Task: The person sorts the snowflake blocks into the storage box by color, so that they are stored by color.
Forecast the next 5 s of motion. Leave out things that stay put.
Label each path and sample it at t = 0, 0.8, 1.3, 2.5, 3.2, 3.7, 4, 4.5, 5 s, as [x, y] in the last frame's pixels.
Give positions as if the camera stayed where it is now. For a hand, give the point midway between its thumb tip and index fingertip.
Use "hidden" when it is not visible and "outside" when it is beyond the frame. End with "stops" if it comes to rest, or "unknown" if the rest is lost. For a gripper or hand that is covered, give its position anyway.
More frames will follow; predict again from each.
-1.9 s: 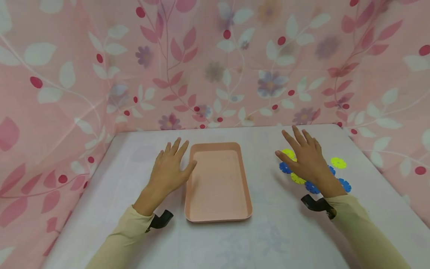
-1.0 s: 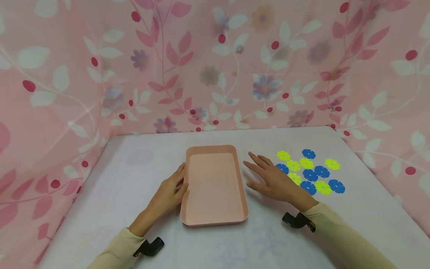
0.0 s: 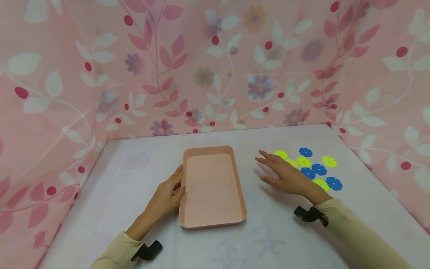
yellow snowflake block: [281, 155] [281, 155] [280, 154] [282, 154] [281, 153] [277, 151] [274, 149] [270, 147] [264, 145]
right hand: [257, 170] [279, 154] [279, 156] [280, 156] [279, 154] [276, 153] [273, 151] [268, 149] [262, 148]

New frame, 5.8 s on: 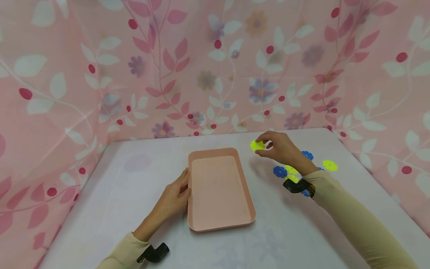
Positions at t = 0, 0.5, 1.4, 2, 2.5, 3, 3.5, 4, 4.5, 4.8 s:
yellow snowflake block: [257, 146] [250, 147] [233, 148] [222, 151] [216, 153] [209, 156] [203, 158] [202, 161] [200, 163] [200, 164]
right hand: [255, 150] [248, 149] [231, 151] [221, 153] [214, 156] [207, 157] [200, 160] [199, 162] [198, 165] [198, 166]

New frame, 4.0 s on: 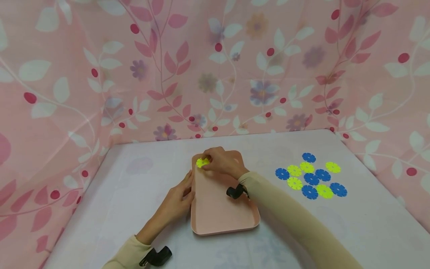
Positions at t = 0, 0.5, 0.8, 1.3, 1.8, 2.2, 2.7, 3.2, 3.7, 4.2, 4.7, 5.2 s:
right hand: [200, 164] [200, 167] [199, 168] [199, 169] [207, 161] [220, 155] [240, 151] [255, 148] [270, 153] [285, 160] [292, 169] [292, 172]

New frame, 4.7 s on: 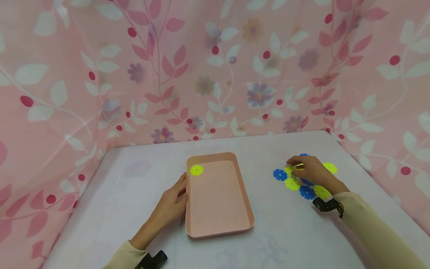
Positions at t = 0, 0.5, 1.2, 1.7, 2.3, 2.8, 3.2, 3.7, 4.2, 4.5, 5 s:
yellow snowflake block: [291, 171] [291, 171] [292, 170] [289, 166] [284, 163] [279, 160] [273, 158] [267, 155] [260, 154] [255, 153] [247, 152]
right hand: [289, 170] [289, 173] [290, 171] [288, 168] [284, 166] [278, 164] [272, 161] [265, 158] [258, 157] [253, 156] [244, 155]

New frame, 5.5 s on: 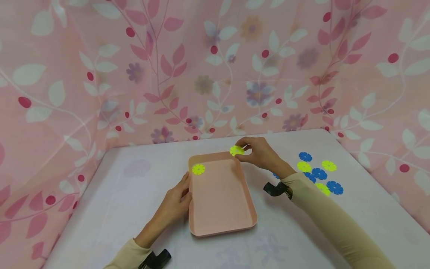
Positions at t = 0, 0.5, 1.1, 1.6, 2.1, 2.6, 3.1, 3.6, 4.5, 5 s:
yellow snowflake block: [236, 151] [226, 153] [218, 158] [215, 161] [213, 164] [213, 166] stops
right hand: [234, 154] [224, 156] [216, 160] [213, 162] [211, 166] [210, 167] [211, 168] [225, 159] [261, 152] [280, 149]

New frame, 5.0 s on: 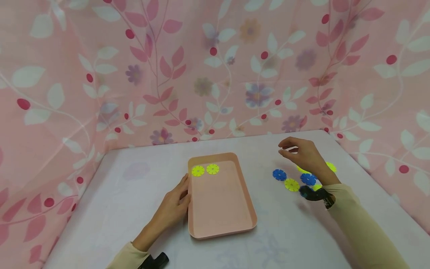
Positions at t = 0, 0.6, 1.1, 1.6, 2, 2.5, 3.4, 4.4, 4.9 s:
yellow snowflake block: [331, 167] [331, 167] [331, 167] [331, 167] [331, 167] [327, 167] [327, 160] [314, 152] [308, 152]
right hand: [280, 150] [297, 152] [314, 154] [326, 163] [326, 168] [325, 168] [324, 163] [311, 154] [307, 154]

